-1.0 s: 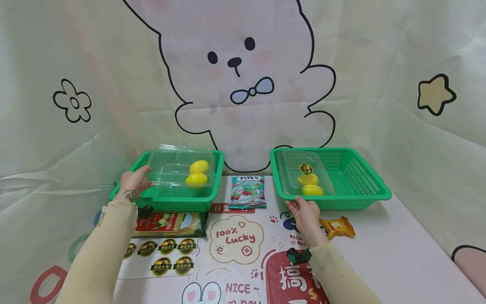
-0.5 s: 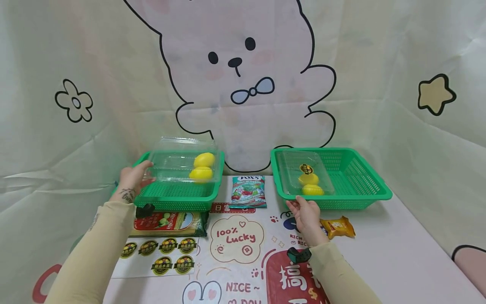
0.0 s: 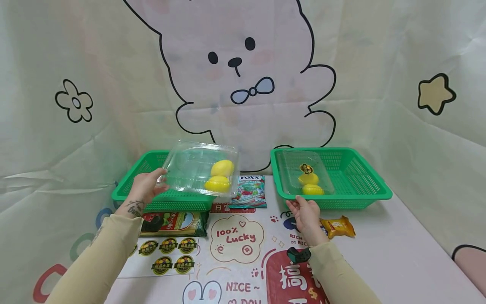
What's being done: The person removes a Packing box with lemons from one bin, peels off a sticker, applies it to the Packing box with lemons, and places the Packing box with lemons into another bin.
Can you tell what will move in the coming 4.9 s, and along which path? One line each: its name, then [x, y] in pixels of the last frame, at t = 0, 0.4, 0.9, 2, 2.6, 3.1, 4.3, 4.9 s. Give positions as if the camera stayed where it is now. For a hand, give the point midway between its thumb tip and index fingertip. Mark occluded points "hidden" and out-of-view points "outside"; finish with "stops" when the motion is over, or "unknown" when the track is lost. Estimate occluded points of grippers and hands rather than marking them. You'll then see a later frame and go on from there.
clear plastic box with two lemons: [201, 170] [217, 185] [228, 201] [253, 241] [250, 241] [249, 230] [250, 226] [250, 226]
left hand: [162, 172] [177, 184] [188, 201] [215, 250] [217, 246] [216, 234] [198, 235] [135, 258]
right hand: [303, 196] [303, 197] [288, 208] [296, 239] [291, 236] [288, 226] [297, 225] [301, 229]

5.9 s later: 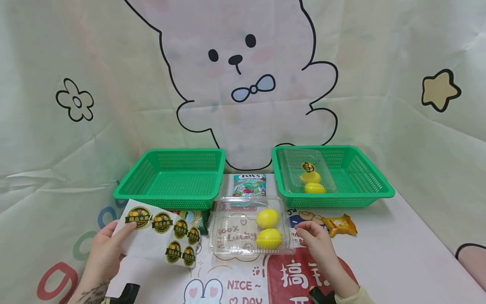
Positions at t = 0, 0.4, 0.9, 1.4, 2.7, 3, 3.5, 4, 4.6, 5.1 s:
white sticker sheet: [157, 233] [185, 233] [222, 252] [228, 270] [147, 259] stops
black and gold sticker: [138, 218] [181, 221] [242, 252] [250, 249] [260, 240] [258, 239] [246, 249] [244, 250] [248, 225] [248, 214]
left hand: [139, 223] [181, 225] [245, 267] [234, 259] [119, 248] [191, 245] [242, 256] [239, 251] [238, 238] [247, 235]
right hand: [301, 227] [279, 237] [246, 260] [258, 253] [270, 244] [268, 244] [249, 260] [254, 246] [260, 230] [259, 223]

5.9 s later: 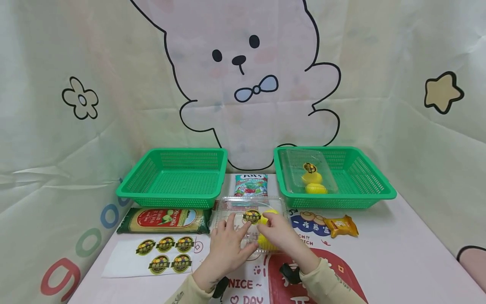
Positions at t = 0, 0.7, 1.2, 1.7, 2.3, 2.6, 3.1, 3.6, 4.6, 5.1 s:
clear plastic box with two lemons: [252, 224] [252, 224] [252, 224] [252, 224] [252, 224] [253, 225] [253, 227] [247, 228] [246, 220] [262, 228]
black and gold sticker: [252, 217] [249, 216] [251, 217] [252, 218] [252, 217] [252, 217] [252, 219] [248, 217] [248, 208] [264, 215]
left hand: [257, 234] [257, 233] [261, 230] [258, 230] [250, 234] [221, 223] [219, 234] [207, 229] [231, 236] [240, 233]
right hand: [262, 221] [250, 227] [253, 228] [253, 228] [269, 223] [293, 215] [290, 229] [285, 236] [277, 242] [307, 228]

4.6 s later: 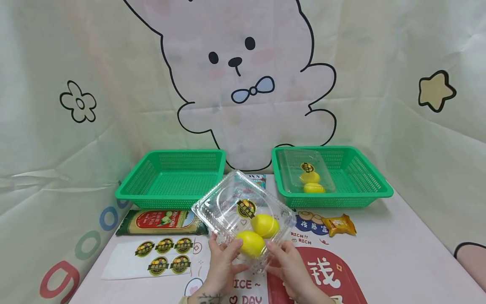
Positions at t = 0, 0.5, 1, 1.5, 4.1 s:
clear plastic box with two lemons: [244, 220] [260, 228] [284, 219] [296, 207] [351, 166]
black and gold sticker: [246, 209] [261, 215] [285, 206] [299, 197] [351, 156]
left hand: [229, 237] [238, 233] [261, 220] [274, 206] [308, 200]
right hand: [274, 241] [304, 228] [322, 226] [333, 217] [373, 149]

